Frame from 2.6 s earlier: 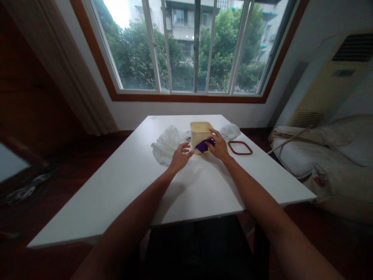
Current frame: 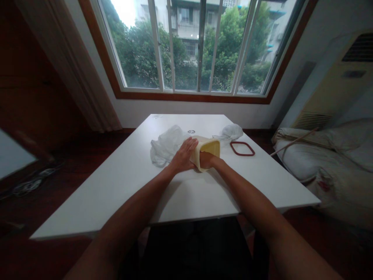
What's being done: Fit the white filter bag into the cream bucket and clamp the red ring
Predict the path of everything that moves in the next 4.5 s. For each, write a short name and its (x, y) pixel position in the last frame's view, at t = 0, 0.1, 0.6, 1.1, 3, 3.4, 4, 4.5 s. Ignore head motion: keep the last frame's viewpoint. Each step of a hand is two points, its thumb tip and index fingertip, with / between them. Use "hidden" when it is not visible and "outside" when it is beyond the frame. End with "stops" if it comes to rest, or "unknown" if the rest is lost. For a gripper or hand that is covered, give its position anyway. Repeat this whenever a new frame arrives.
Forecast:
purple cloth: hidden hidden (200, 161) (197, 162) (199, 151) (203, 148) (210, 142) (210, 142)
right hand: (195, 165)/(194, 162) (195, 164)/(193, 161) (198, 168)/(198, 166) (197, 166)/(193, 165) (195, 143)/(191, 151) unknown

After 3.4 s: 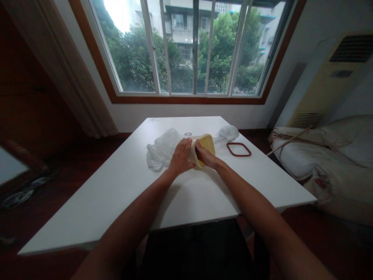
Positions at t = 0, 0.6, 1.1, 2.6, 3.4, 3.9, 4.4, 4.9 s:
purple cloth: (199, 150) (205, 145) (206, 145) (199, 161) (203, 152) (204, 150) (203, 153) (202, 156)
left hand: (195, 162)/(192, 140) (198, 164)/(196, 144) (199, 164)/(197, 144) (193, 160)/(190, 140) (195, 161)/(192, 141) (196, 163)/(197, 144) (198, 165)/(199, 145) (195, 161)/(191, 139)

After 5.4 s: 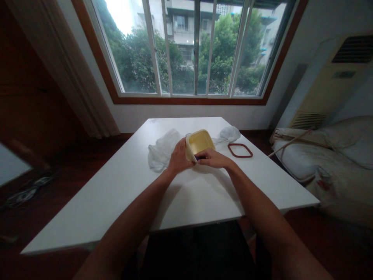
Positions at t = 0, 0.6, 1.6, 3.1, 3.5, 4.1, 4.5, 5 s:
cream plastic bucket: (199, 146) (198, 145) (192, 142) (193, 145) (194, 134) stops
purple cloth: (200, 158) (196, 153) (213, 151) (206, 151) (206, 150) (205, 148) stops
white mesh filter bag: (163, 150) (163, 150) (163, 150) (163, 150) (163, 150) (162, 147) (164, 147) (168, 157)
left hand: (195, 160)/(188, 138) (196, 159)/(186, 138) (194, 158)/(179, 137) (190, 152)/(183, 143) (188, 156)/(182, 146) (165, 154)/(163, 154) (168, 152)/(164, 154) (187, 159)/(186, 155)
right hand: (200, 163)/(195, 166) (191, 162)/(186, 156) (216, 144)/(212, 142) (198, 157)/(201, 146) (200, 161)/(201, 147) (201, 153)/(205, 155) (190, 160)/(189, 154) (187, 161)/(186, 150)

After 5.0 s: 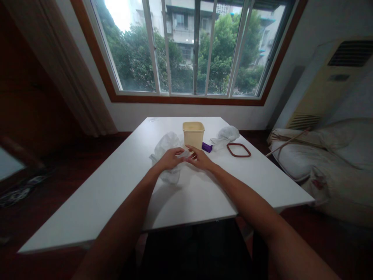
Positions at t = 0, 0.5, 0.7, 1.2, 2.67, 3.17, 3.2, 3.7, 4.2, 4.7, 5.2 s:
white mesh filter bag: (168, 156) (186, 161) (188, 161) (191, 160) (198, 148) (191, 158) (191, 158) (187, 160) (192, 152) (202, 158) (222, 140)
left hand: (186, 158)/(186, 154) (179, 150)/(179, 148) (175, 144)/(175, 143) (175, 152)/(174, 146) (178, 154)/(179, 151) (163, 148)/(160, 146) (163, 148)/(161, 146) (170, 162)/(167, 148) (165, 145)/(161, 141) (182, 144)/(184, 140) (191, 139)/(181, 127)
right hand: (186, 160)/(185, 149) (201, 143)/(203, 146) (201, 143)/(203, 144) (214, 145)/(212, 142) (211, 136)/(211, 140) (228, 137)/(228, 138) (228, 138)/(228, 139) (211, 158)/(210, 150) (227, 144)/(224, 141) (193, 154)/(189, 146) (228, 134)/(224, 133)

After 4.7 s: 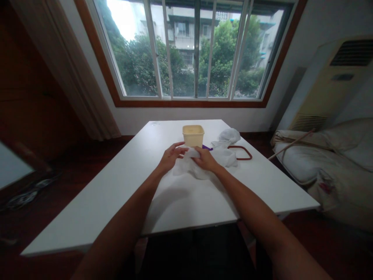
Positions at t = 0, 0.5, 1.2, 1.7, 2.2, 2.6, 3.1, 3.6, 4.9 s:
cream plastic bucket: (194, 137) (194, 137) (194, 138) (200, 155) (198, 155) (186, 145) (182, 144) (189, 148) (194, 154)
white mesh filter bag: (200, 163) (219, 145) (210, 146) (222, 161) (214, 155) (207, 150) (199, 152) (206, 153) (199, 154)
left hand: (182, 148)/(184, 144) (191, 143)/(181, 131) (194, 151)/(186, 129) (197, 166)/(196, 145) (197, 167)/(196, 145) (191, 160)/(174, 138) (189, 158)/(171, 137) (193, 162)/(179, 139) (195, 161)/(181, 141)
right hand: (193, 158)/(189, 150) (228, 137)/(224, 136) (213, 141)/(209, 140) (193, 159)/(187, 152) unknown

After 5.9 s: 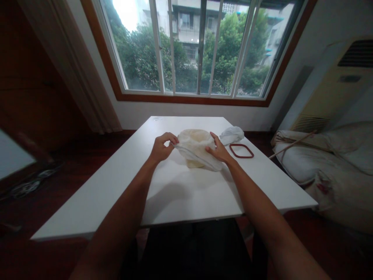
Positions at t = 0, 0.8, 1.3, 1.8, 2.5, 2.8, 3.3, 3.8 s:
cream plastic bucket: (196, 149) (196, 148) (196, 148) (196, 148) (197, 146) (196, 150) (205, 153) (206, 152)
white mesh filter bag: (198, 149) (196, 149) (197, 152) (197, 156) (200, 152) (196, 152) (204, 155) (204, 154)
left hand: (176, 144)/(176, 147) (180, 160)/(178, 161) (185, 144)/(181, 134) (182, 155)/(180, 141) (193, 163)/(183, 135) (194, 165)/(191, 139) (198, 168)/(199, 143) (197, 167)/(194, 141)
right hand: (204, 148)/(209, 133) (214, 154)/(212, 148) (213, 137)/(209, 132) (214, 147)/(210, 134) (216, 147)/(212, 139) (203, 153)/(195, 151) (194, 164)/(189, 156) (200, 166)/(196, 168)

